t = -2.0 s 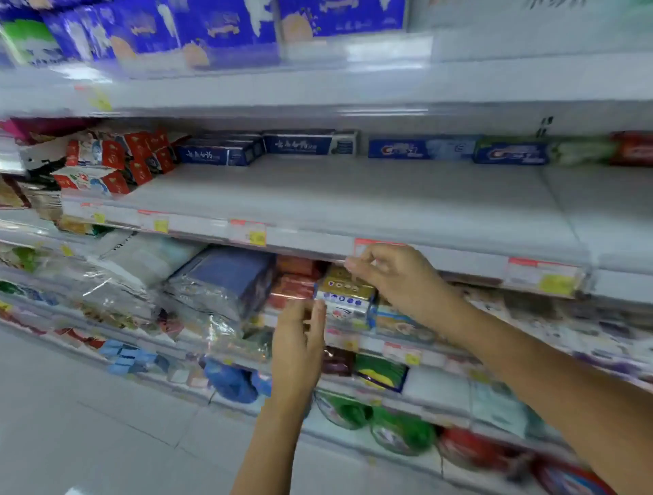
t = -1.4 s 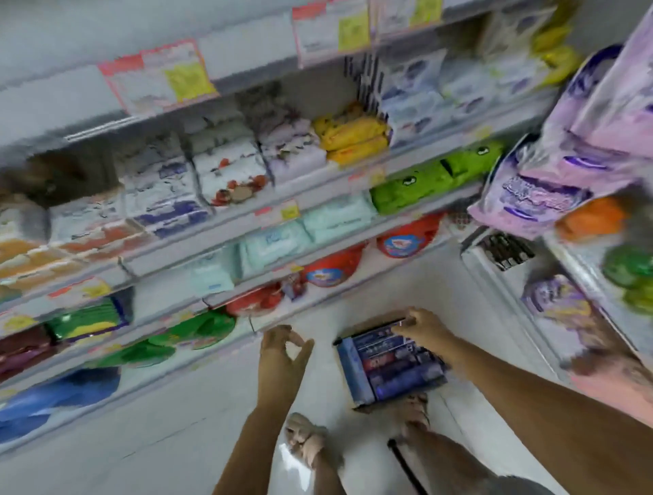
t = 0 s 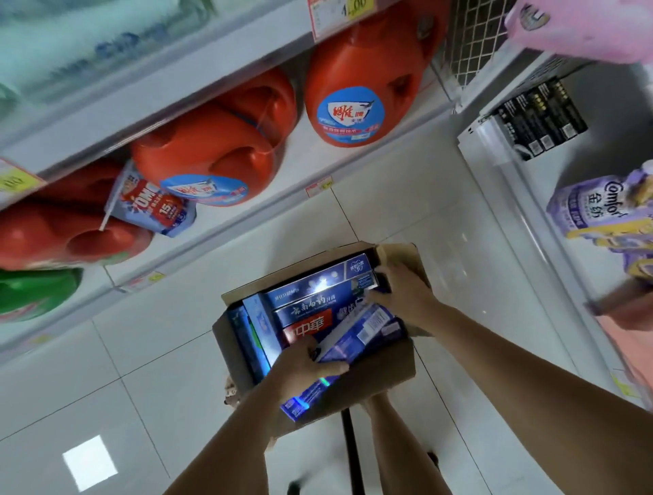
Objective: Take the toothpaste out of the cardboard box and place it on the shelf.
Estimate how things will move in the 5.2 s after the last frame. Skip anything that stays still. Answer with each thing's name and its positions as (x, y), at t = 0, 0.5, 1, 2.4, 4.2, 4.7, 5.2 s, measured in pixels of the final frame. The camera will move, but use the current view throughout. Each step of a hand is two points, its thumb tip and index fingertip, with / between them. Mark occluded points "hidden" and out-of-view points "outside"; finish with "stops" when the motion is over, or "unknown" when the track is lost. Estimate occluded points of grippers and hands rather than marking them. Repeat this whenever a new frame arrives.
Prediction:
white and blue Mint Cool toothpaste box: (339, 355) (236, 367) (231, 372) hidden hidden hidden hidden
blue Yunnan Baiyao toothpaste box: (321, 289) (317, 295) (314, 308) hidden hidden hidden hidden
left hand: (347, 369)/(326, 351) (248, 377)/(254, 354) (210, 350)/(257, 373) unknown
right hand: (363, 292)/(370, 277) (360, 282)/(354, 263) (332, 344)/(334, 302) unknown

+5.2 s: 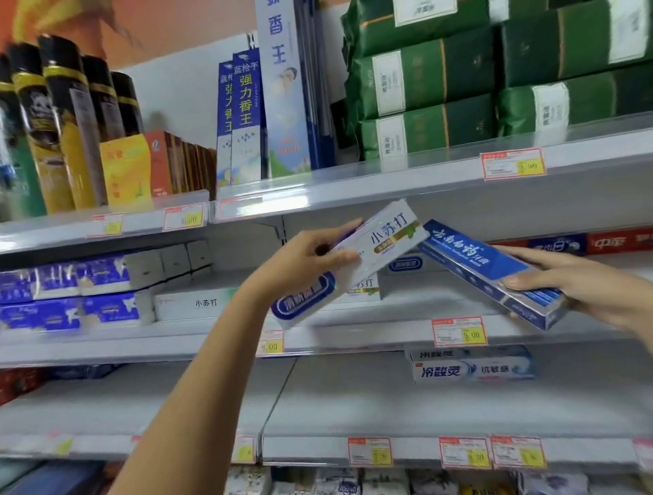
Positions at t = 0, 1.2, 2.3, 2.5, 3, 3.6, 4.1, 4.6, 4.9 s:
blue Yunnan Baiyao toothpaste box: hidden (401, 357) outside (116, 492) (103, 387) (146, 363) (153, 359) (147, 363) (147, 363)

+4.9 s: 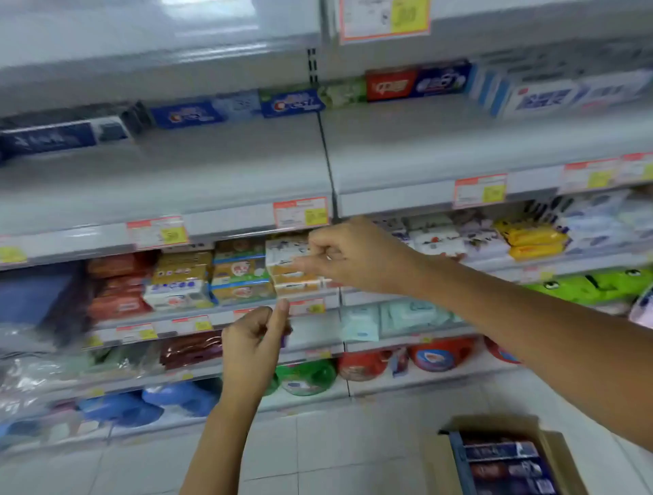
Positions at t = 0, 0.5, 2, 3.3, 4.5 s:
blue Yunnan Baiyao toothpaste box: (500, 450) (500, 450) (516, 431) (524, 376) outside
red and blue Zhonghua toothpaste box: (507, 470) (507, 470) (507, 470) (598, 418) outside
left hand: (287, 299)/(280, 342) (541, 417)/(543, 422) (499, 443)/(493, 426) (535, 427)/(522, 406) outside
right hand: (293, 261)/(330, 268) (631, 412)/(641, 414) (539, 476)/(528, 445) (619, 451)/(583, 445) outside

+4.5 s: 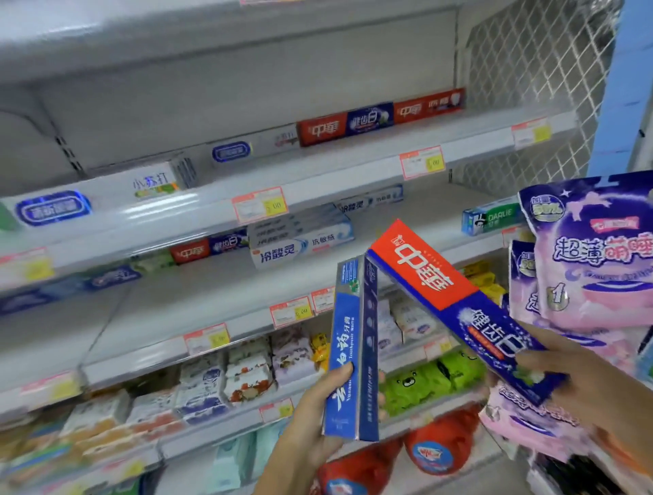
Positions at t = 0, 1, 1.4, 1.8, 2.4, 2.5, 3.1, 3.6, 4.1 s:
blue Yunnan Baiyao toothpaste box: (353, 347) (164, 322) (229, 112) (267, 116) (277, 145) stops
red and blue Zhonghua toothpaste box: (464, 309) (347, 224) (390, 67) (373, 109) (354, 125) (352, 124) (348, 121) (350, 119) (330, 110)
left hand: (367, 385)/(374, 369) (168, 373)/(229, 349) (245, 120)/(253, 143) (253, 139)/(253, 104) (273, 158)/(260, 133) (273, 160)/(260, 133) (274, 158)/(259, 134) (274, 159)/(259, 134) (268, 167)/(251, 147)
right hand: (534, 389)/(474, 340) (409, 270)/(390, 257) (427, 60)/(426, 77) (402, 87)/(409, 84) (369, 126)/(364, 108) (361, 124)/(364, 114) (353, 119)/(359, 117) (359, 116)/(361, 118) (292, 110)/(305, 119)

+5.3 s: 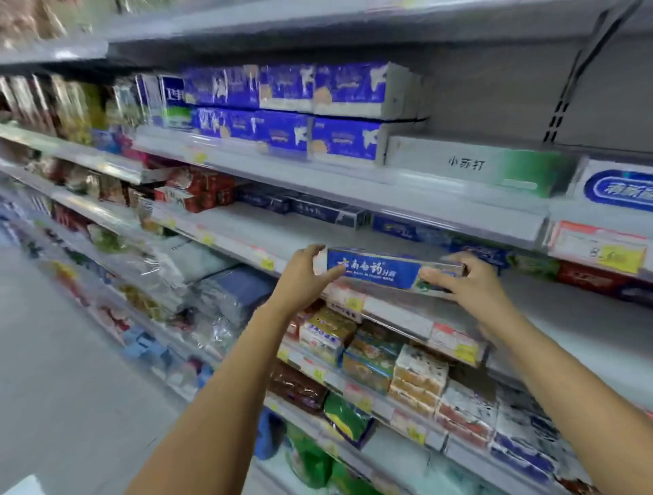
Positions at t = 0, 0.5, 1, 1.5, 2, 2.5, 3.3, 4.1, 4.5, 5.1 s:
blue Yunnan Baiyao toothpaste box: (393, 272) (330, 226) (321, 216) (316, 216) stops
left hand: (344, 269)/(326, 246) (291, 246)/(276, 237) (289, 247)/(276, 239) (290, 247)/(276, 241) (339, 299)/(334, 324) outside outside outside outside outside
right hand: (419, 271)/(432, 266) (342, 235)/(363, 228) (337, 227)/(359, 226) (341, 230)/(353, 228) (363, 274)/(374, 307) outside outside outside outside outside

